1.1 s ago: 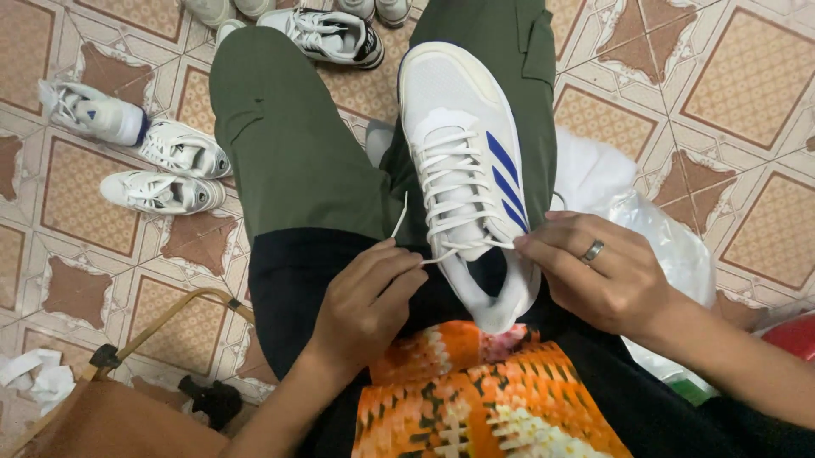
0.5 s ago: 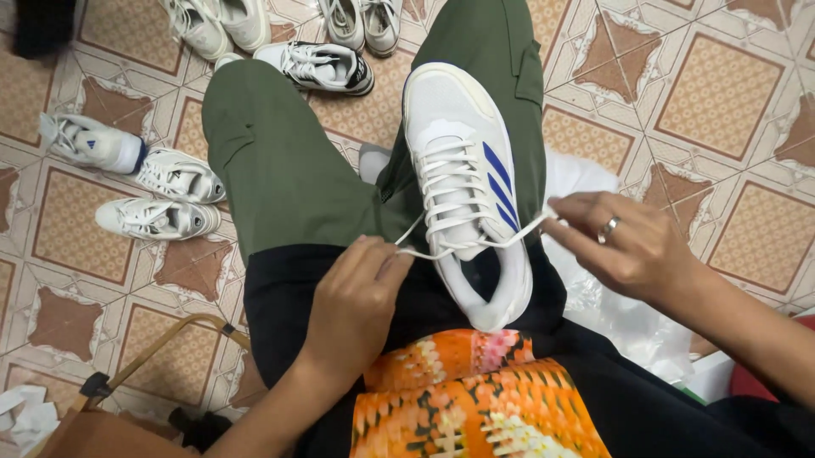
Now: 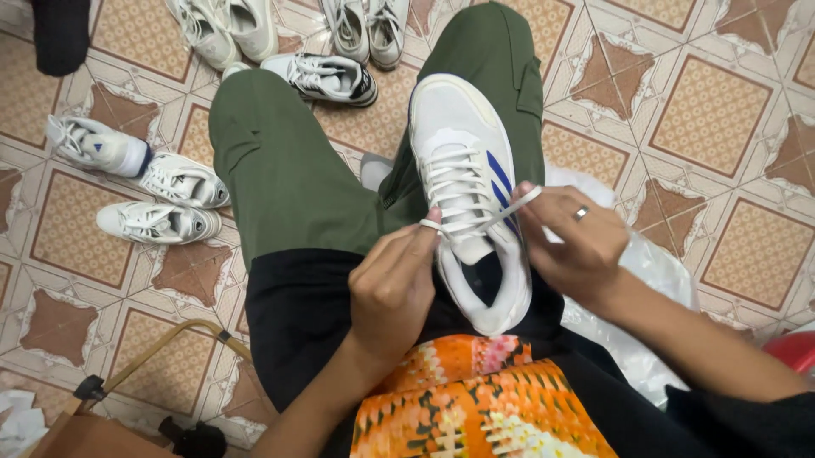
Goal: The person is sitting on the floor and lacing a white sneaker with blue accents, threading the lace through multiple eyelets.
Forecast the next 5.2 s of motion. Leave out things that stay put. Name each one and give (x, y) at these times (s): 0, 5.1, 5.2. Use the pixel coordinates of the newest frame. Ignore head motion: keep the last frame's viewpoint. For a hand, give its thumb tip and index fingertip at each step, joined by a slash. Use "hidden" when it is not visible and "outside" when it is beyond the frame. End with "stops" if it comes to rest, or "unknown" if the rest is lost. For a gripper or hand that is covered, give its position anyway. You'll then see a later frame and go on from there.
white sneaker with blue stripes: (469, 201) (440, 195) (487, 172)
left hand: (430, 230)/(445, 219) (461, 226)/(457, 220) (449, 247)/(446, 236)

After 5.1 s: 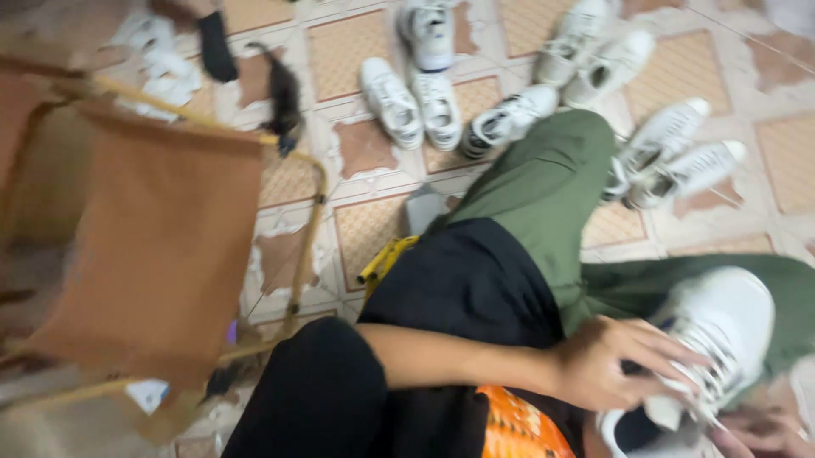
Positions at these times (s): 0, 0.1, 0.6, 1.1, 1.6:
white sneaker with blue stripes: (694, 363) (687, 378) (676, 379) (731, 375) (631, 223)
left hand: (674, 393)/(689, 390) (653, 393)/(675, 389) (612, 413)/(623, 362) (714, 419)/(722, 402) (672, 273)/(683, 252)

